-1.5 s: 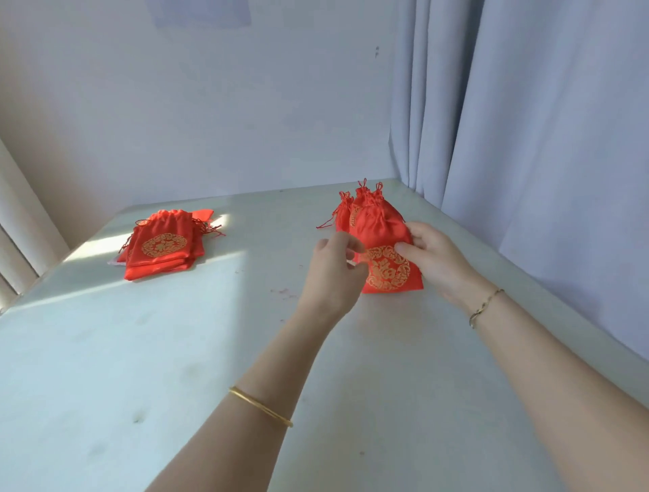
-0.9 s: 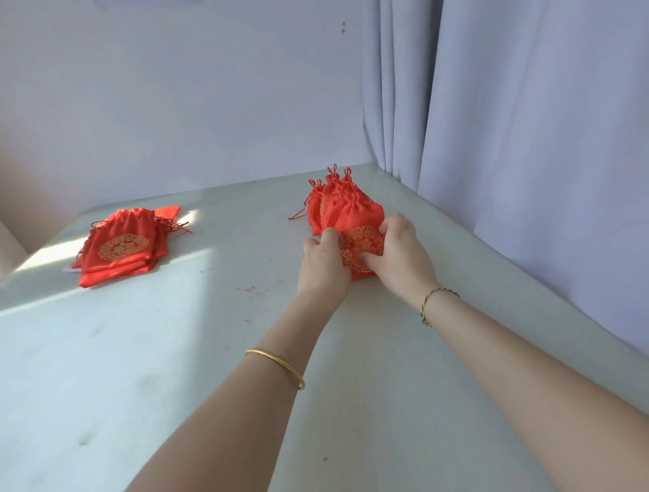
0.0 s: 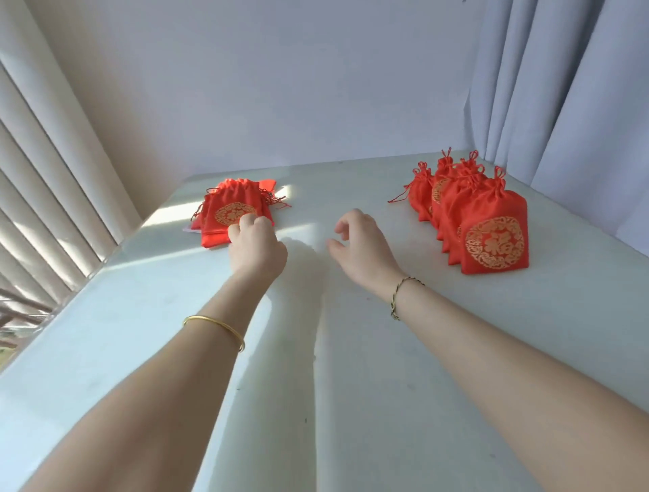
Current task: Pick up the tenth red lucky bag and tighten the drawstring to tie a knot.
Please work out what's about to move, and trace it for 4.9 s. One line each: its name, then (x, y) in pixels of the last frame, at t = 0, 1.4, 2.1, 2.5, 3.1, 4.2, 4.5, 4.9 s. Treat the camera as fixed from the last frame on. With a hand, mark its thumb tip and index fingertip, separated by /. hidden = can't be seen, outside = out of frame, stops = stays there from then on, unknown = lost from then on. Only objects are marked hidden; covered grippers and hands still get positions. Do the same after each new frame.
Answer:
red drawstring bag with gold emblem: (232, 208) (326, 311) (322, 267) (330, 260) (313, 257) (300, 250) (296, 268) (301, 279)
left hand: (266, 241)/(266, 223) (299, 270)/(293, 266) (296, 218)/(300, 193) (285, 212)/(293, 209) (268, 201)/(274, 212) (204, 173)/(212, 189) (308, 166)/(316, 173) (349, 199)/(349, 211)
right hand: (330, 238)/(337, 230) (351, 259)/(342, 239) (353, 213)/(349, 206) (359, 204)/(355, 200) (368, 216)/(349, 204) (407, 195)/(405, 180) (362, 158)/(356, 149) (356, 129)/(345, 129)

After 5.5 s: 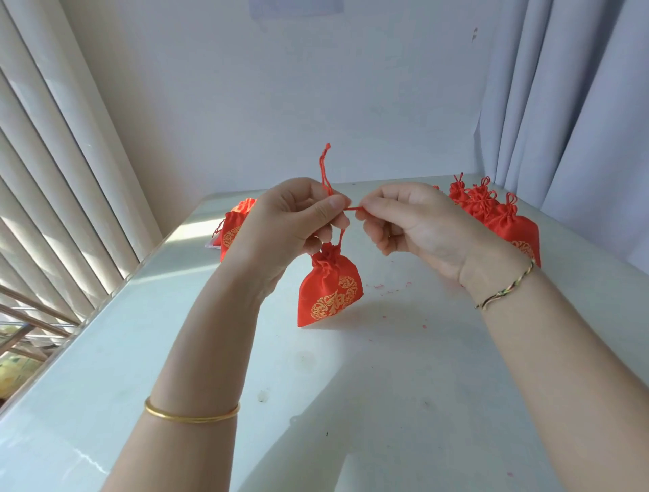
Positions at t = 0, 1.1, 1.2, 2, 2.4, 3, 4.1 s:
red drawstring bag with gold emblem: (330, 290) (324, 307) (327, 297) (340, 276) (360, 261) (364, 277) (319, 271)
left hand: (342, 202)/(344, 212) (338, 208)/(349, 195) (338, 207)/(349, 193) (312, 209)/(325, 207) (270, 209)/(286, 228) (355, 232)/(357, 233) (322, 217)/(323, 221)
right hand: (361, 202)/(357, 220) (346, 221)/(345, 233) (354, 216)/(348, 225) (382, 199)/(385, 221) (387, 225)/(391, 241) (360, 190)/(359, 213) (332, 232)/(328, 230)

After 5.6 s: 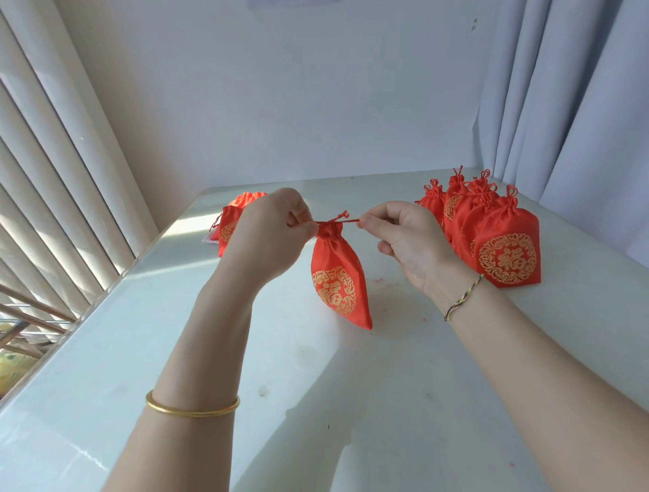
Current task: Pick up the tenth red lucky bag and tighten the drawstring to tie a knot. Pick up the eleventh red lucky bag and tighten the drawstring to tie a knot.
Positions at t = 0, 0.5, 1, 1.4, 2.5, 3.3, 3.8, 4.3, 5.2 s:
red drawstring bag with gold emblem: (339, 278) (392, 262) outside (584, 270) (564, 255) (501, 246) stops
red drawstring bag with gold emblem: (229, 229) (229, 229) (229, 229) (229, 229) (229, 229) (239, 229) (279, 237) (346, 303) (340, 277)
left hand: (312, 221)/(309, 225) (356, 210)/(365, 220) (534, 214)/(545, 217) (505, 295)/(478, 273) (477, 282)/(470, 275) (260, 264)/(266, 247) (275, 250)/(286, 247) (308, 276)/(297, 266) (312, 237)/(310, 233)
right hand: (359, 221)/(360, 224) (373, 253)/(392, 222) (536, 262)/(538, 265) (526, 255)/(536, 258) (529, 246)/(531, 249) (355, 256)/(350, 247) (358, 263)/(354, 254) (366, 264)/(360, 246) (365, 233)/(367, 234)

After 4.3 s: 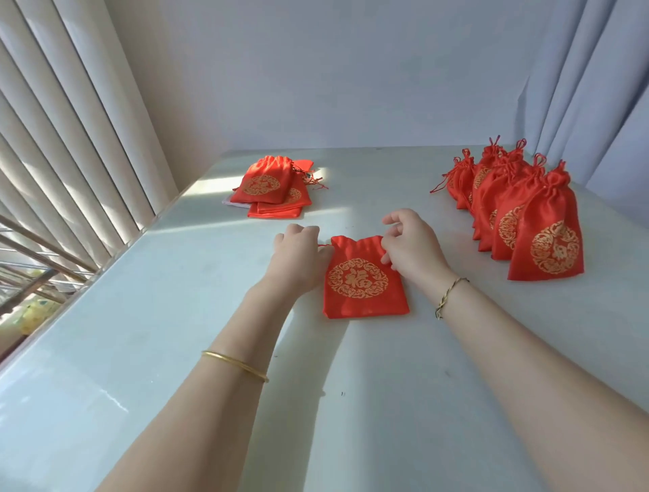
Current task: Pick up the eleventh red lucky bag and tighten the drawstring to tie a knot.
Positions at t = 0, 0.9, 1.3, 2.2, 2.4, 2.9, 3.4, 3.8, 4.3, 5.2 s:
red drawstring bag with gold emblem: (362, 277) (361, 247) (353, 251) (335, 214) (329, 229) (356, 242) (349, 236) (359, 237) (328, 260) (347, 227)
left hand: (328, 244)/(316, 234) (336, 203)/(334, 199) (304, 193)/(312, 193) (261, 137)/(264, 153) (326, 121)/(343, 141) (372, 158)/(382, 171) (350, 152)/(352, 163) (350, 175)/(357, 156) (355, 168)/(370, 151) (312, 123)/(325, 152)
right hand: (389, 236)/(384, 218) (393, 203)/(395, 203) (404, 211)/(394, 210) (433, 165)/(431, 180) (410, 135)/(406, 155) (403, 105)/(372, 139) (373, 160)/(378, 167) (379, 153)/(376, 169) (360, 170)/(354, 180) (395, 178)/(396, 190)

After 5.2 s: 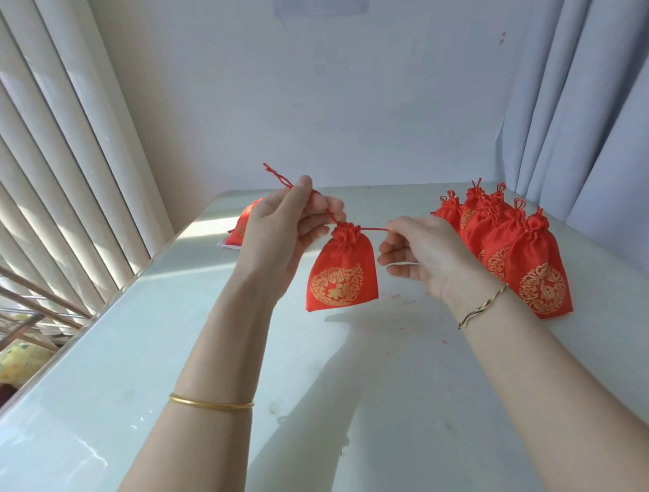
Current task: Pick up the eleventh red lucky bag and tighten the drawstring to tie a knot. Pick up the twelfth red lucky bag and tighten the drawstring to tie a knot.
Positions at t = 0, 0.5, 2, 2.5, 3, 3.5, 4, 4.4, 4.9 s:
red drawstring bag with gold emblem: (342, 273) (356, 294) (340, 292) (336, 271) (357, 262) (369, 269) (507, 313) (548, 294) (549, 298)
left hand: (307, 179)/(320, 207) (362, 231)/(360, 238) (330, 229)/(344, 228) (344, 231)/(344, 229) (330, 220)/(330, 231) (349, 221)/(350, 233) (493, 239)/(478, 253) (532, 300)/(519, 283) (492, 288)/(481, 275)
right hand: (387, 225)/(388, 237) (369, 185)/(359, 217) (344, 233)/(357, 239) (343, 231)/(349, 239) (371, 232)/(358, 207) (385, 215)/(380, 190) (520, 301)/(527, 305) (577, 272)/(583, 270) (582, 269)/(594, 252)

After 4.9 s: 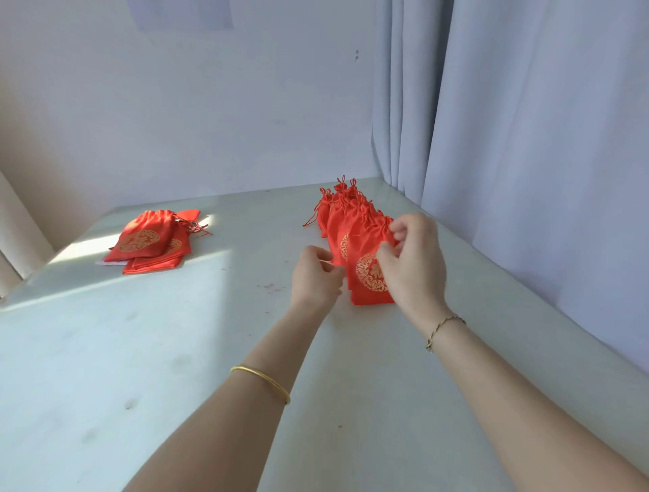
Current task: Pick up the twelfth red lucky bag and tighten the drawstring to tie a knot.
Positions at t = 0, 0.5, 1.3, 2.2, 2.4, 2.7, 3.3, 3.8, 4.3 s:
red drawstring bag with gold emblem: (142, 236) (142, 236) (149, 236) (228, 324) (244, 321) (237, 327) (225, 284) (220, 276) (204, 270)
left hand: (339, 267)/(331, 258) (156, 257)/(159, 238) (150, 263)/(159, 237) (235, 323)/(239, 309) (203, 283)/(187, 280) (208, 290)/(214, 279) (167, 247)/(171, 252) (145, 233)/(145, 241) (95, 251)/(92, 255)
right hand: (388, 242)/(393, 228) (219, 265)/(216, 253) (232, 269)/(225, 259) (260, 262)/(256, 252) (263, 274)/(263, 259) (246, 279)/(240, 258) (245, 241)/(235, 228) (252, 223)/(250, 235) (280, 222)/(275, 226)

